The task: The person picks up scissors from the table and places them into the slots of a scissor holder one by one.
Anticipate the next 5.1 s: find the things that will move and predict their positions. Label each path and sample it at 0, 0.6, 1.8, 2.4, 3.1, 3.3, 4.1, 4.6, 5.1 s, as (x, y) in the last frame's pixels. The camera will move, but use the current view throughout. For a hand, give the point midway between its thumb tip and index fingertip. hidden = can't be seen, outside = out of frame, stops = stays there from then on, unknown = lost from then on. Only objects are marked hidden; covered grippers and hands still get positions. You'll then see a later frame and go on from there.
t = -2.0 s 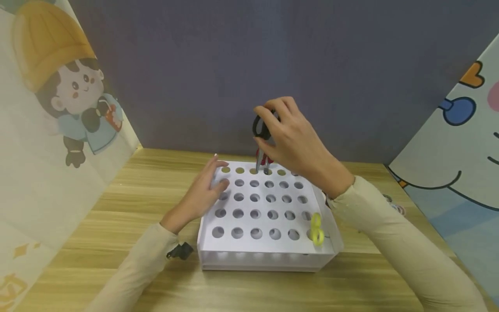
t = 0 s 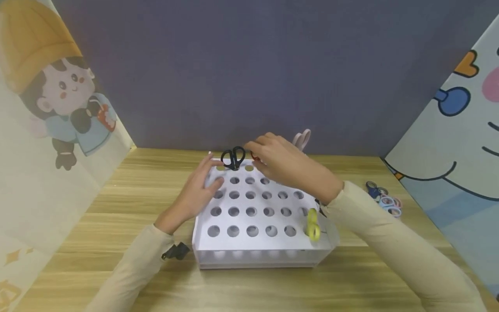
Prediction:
light blue scissors: (387, 205) (387, 205) (387, 205) (387, 205) (374, 204) (372, 204) (375, 198) (366, 183) (364, 171)
right hand: (252, 155) (298, 172) (394, 186) (393, 199) unknown

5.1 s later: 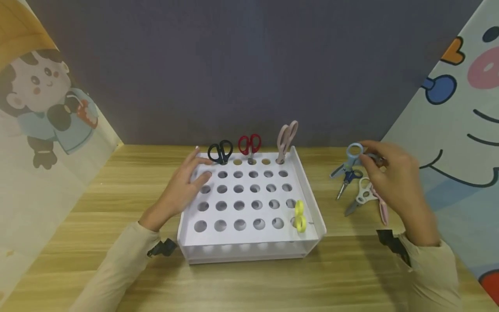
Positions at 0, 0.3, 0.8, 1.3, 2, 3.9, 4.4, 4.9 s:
light blue scissors: (349, 162) (351, 156) (309, 165) (289, 177) (286, 183) stops
small pink scissors: (383, 206) (383, 206) (383, 206) (383, 206) (383, 206) (383, 206) (378, 199) (376, 197)
right hand: (365, 151) (368, 146) (323, 155) (294, 171) (294, 177) unknown

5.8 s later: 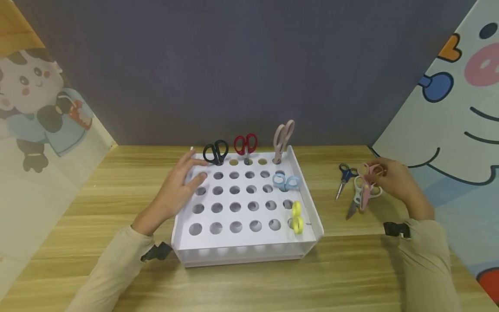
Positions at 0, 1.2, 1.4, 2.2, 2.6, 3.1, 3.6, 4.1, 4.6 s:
small pink scissors: (369, 182) (343, 159) (328, 158) (265, 169) (253, 181) stops
right hand: (369, 170) (350, 154) (336, 153) (266, 164) (254, 181) (263, 181) (290, 172) (316, 162) (348, 160)

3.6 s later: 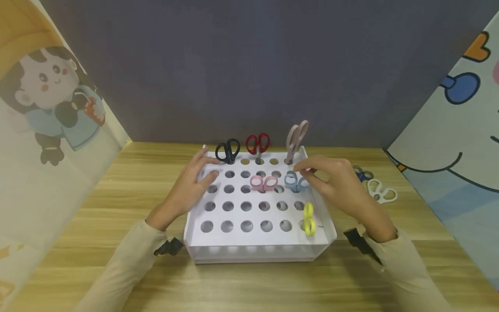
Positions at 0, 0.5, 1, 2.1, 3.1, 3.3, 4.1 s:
white-handled scissors: (380, 195) (380, 195) (380, 195) (370, 200) (368, 193) (368, 192) (364, 180)
right hand: (303, 173) (330, 163) (363, 163) (379, 184) (381, 185) (380, 181) (376, 164)

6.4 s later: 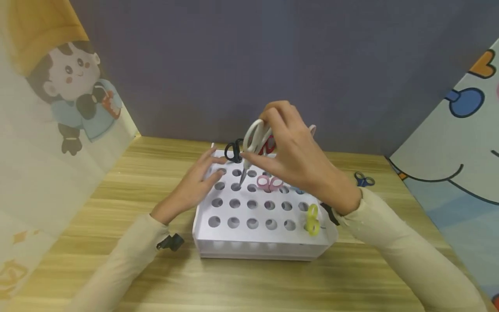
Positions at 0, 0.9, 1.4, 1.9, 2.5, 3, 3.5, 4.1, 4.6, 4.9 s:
white-handled scissors: (252, 152) (232, 171) (240, 174) stops
dark blue scissors: (363, 181) (363, 181) (363, 181) (363, 181) (363, 181) (363, 181) (360, 185) (355, 199) (356, 196) (357, 190)
right hand: (255, 140) (232, 165) (250, 158) (314, 151) (352, 153) (363, 162) (361, 182) (357, 189) (357, 185) (357, 176)

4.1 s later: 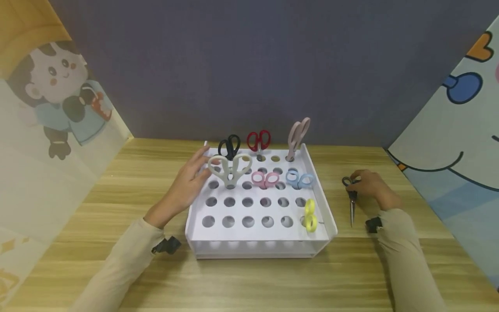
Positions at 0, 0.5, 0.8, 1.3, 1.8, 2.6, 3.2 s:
dark blue scissors: (352, 194) (353, 192) (354, 184) (350, 171) (350, 158) hidden hidden
right hand: (355, 184) (355, 180) (355, 170) (355, 156) (356, 142) (363, 128) unknown

